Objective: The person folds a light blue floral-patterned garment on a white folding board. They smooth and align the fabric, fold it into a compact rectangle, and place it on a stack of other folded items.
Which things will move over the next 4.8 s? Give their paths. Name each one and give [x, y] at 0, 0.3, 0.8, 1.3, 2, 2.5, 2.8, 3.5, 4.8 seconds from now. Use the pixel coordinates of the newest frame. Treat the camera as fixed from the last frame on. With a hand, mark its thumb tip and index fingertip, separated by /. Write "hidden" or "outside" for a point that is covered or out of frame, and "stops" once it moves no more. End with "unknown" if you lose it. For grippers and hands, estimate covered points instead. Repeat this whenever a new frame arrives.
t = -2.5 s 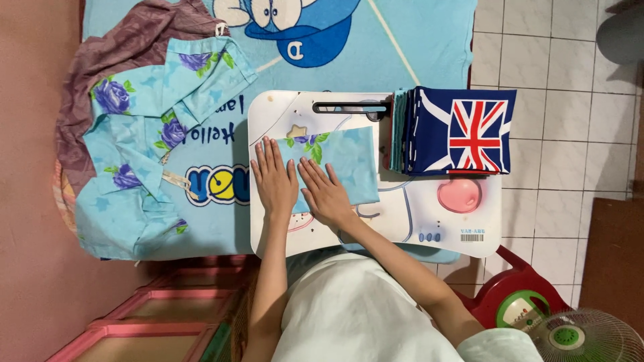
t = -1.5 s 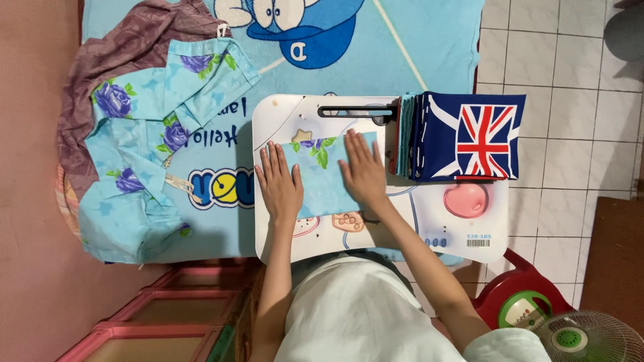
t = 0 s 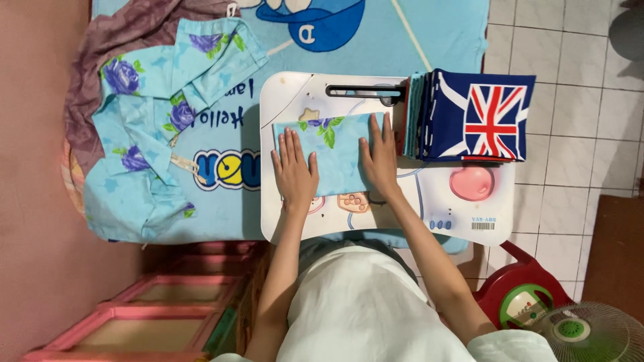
folded light blue floral garment: [333, 156] [330, 154] [331, 158] [346, 133] [327, 138] [326, 140] stops
left hand: [315, 153]/[295, 132] [313, 153]/[294, 132] [339, 144]/[328, 103] [280, 135]/[289, 128] [314, 141]/[308, 118] [319, 124]/[309, 102] [354, 126]/[349, 101] [341, 146]/[330, 120] [357, 178]/[349, 145]
right hand: [362, 139]/[371, 115] [365, 137]/[387, 121] [361, 143]/[370, 132] [406, 143]/[394, 122] [347, 144]/[340, 115] [347, 113]/[349, 89] [354, 111]/[356, 83] [365, 133]/[368, 109] [365, 181]/[367, 149]

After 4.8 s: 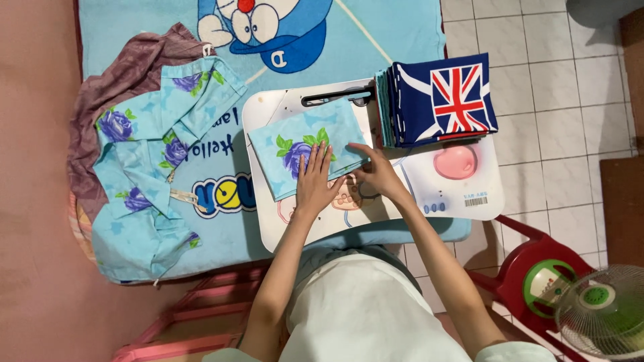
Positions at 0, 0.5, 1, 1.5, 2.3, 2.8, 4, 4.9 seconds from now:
folded light blue floral garment: [309, 149] [316, 152] [321, 161] [359, 176] [430, 182] [427, 121] [430, 112] [429, 103]
left hand: [346, 176]/[331, 146] [325, 187]/[325, 156] [275, 189]/[283, 171] [312, 180]/[309, 173] [397, 157]/[393, 148] [398, 88]/[382, 81] [397, 108]/[394, 87] [444, 119]/[428, 94]
right hand: [353, 176]/[348, 146] [365, 171]/[355, 149] [362, 169]/[361, 156] [415, 166]/[415, 151] [488, 150]/[478, 144] [485, 80]/[475, 83] [489, 95]/[478, 77] [487, 93]/[476, 74]

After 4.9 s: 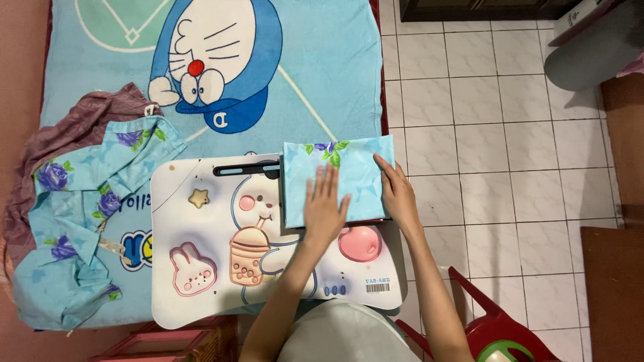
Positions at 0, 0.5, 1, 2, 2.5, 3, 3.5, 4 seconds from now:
left hand: [350, 193]/[336, 167] [341, 167]/[328, 140] [332, 168]/[322, 143] [331, 166]/[320, 142] [330, 164]/[320, 140] [340, 167]/[335, 141] [318, 154]/[301, 129] [332, 180]/[309, 154]
right hand: [384, 174]/[372, 154] [382, 171]/[373, 150] [334, 170]/[330, 145] [357, 152]/[366, 126] [360, 171]/[372, 143] [346, 159]/[345, 134] [347, 160]/[347, 135] [332, 181]/[336, 153]

